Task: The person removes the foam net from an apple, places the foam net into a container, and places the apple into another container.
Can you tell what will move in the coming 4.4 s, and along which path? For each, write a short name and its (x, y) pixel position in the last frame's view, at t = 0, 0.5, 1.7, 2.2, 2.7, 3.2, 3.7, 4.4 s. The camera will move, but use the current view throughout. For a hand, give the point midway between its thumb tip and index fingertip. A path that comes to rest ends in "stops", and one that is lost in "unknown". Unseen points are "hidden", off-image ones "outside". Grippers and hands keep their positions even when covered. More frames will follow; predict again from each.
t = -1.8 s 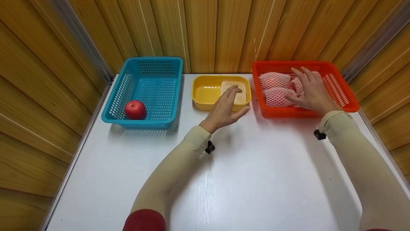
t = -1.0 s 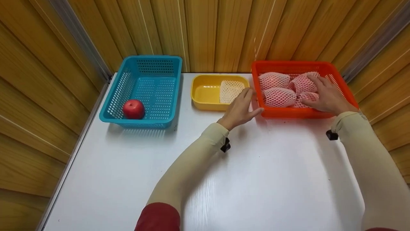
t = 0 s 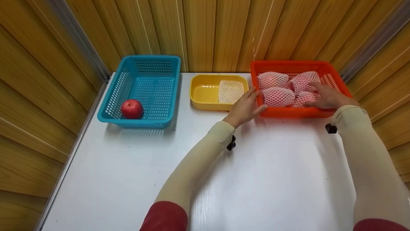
red-yellow apple: (306, 99) (306, 99) (303, 99) (303, 99) (305, 98) (308, 95) (310, 92) (311, 89)
white foam net: (305, 99) (305, 99) (302, 99) (302, 99) (304, 98) (307, 95) (310, 92) (310, 89)

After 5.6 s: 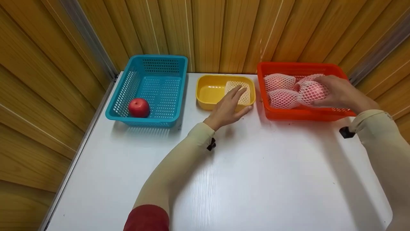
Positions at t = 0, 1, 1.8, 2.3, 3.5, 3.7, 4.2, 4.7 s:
red-yellow apple: (313, 93) (299, 94) (274, 103) (259, 110) (238, 118) (235, 118) (230, 121) (227, 122)
white foam net: (312, 93) (298, 94) (273, 103) (258, 110) (238, 118) (235, 118) (230, 121) (226, 123)
left hand: (252, 100) (227, 105) (221, 107) (218, 108) (211, 119) (210, 121) (208, 123) (209, 124)
right hand: (314, 94) (300, 96) (275, 106) (261, 113) (239, 120) (236, 120) (232, 123) (229, 124)

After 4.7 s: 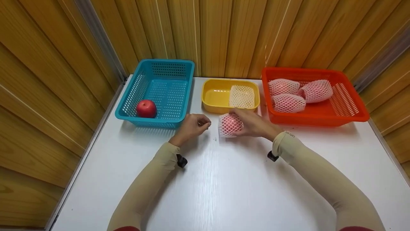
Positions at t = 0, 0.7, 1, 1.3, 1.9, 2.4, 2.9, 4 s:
white foam net: (231, 125) (230, 125) (231, 126) (233, 126) (237, 126) (239, 127) (239, 127) (234, 126)
left hand: (214, 126) (216, 126) (220, 126) (224, 126) (229, 126) stops
right hand: (233, 126) (234, 127) (235, 127) (237, 127) (243, 128) stops

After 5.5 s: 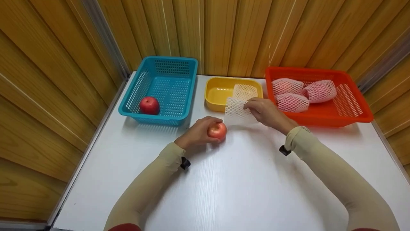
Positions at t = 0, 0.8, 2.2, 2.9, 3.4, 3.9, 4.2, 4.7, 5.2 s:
red-yellow apple: (217, 131) (217, 131) (217, 131) (217, 131) (217, 131) (217, 132) (217, 132) (219, 127) (210, 115)
white foam net: (238, 111) (232, 88) (221, 90) (222, 93) stops
left hand: (225, 133) (224, 133) (225, 133) (224, 133) (224, 133) (224, 133) (225, 133) (227, 131) (218, 117)
right hand: (249, 113) (243, 94) (228, 95) (229, 101) (227, 102) (226, 101) stops

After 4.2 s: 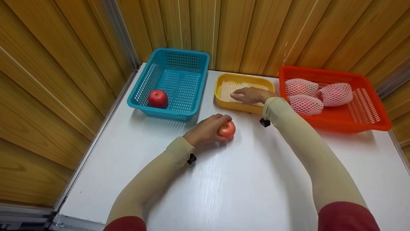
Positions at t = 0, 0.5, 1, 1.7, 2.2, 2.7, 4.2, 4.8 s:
red-yellow apple: (225, 130) (228, 125) (220, 112) (195, 88) (184, 87) (181, 88) (179, 97) (181, 100)
left hand: (233, 132) (236, 130) (228, 116) (204, 90) (192, 88) (189, 91) (185, 98) (187, 101)
right hand: (236, 97) (234, 95) (235, 97) (225, 103) (216, 105) (205, 108) (195, 109) (196, 110)

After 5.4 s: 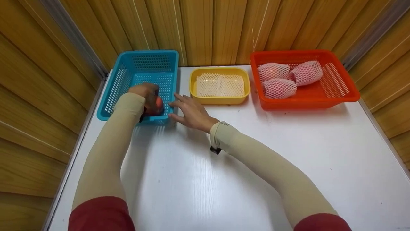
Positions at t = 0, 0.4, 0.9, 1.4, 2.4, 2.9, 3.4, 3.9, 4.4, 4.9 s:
left hand: (161, 107) (162, 108) (163, 108) (163, 109) (159, 81) (164, 80) (170, 78) (180, 78) (196, 79) (220, 81)
right hand: (172, 112) (172, 112) (172, 112) (172, 112) (183, 104) (197, 100) (211, 96) (228, 85) (246, 74) (263, 64)

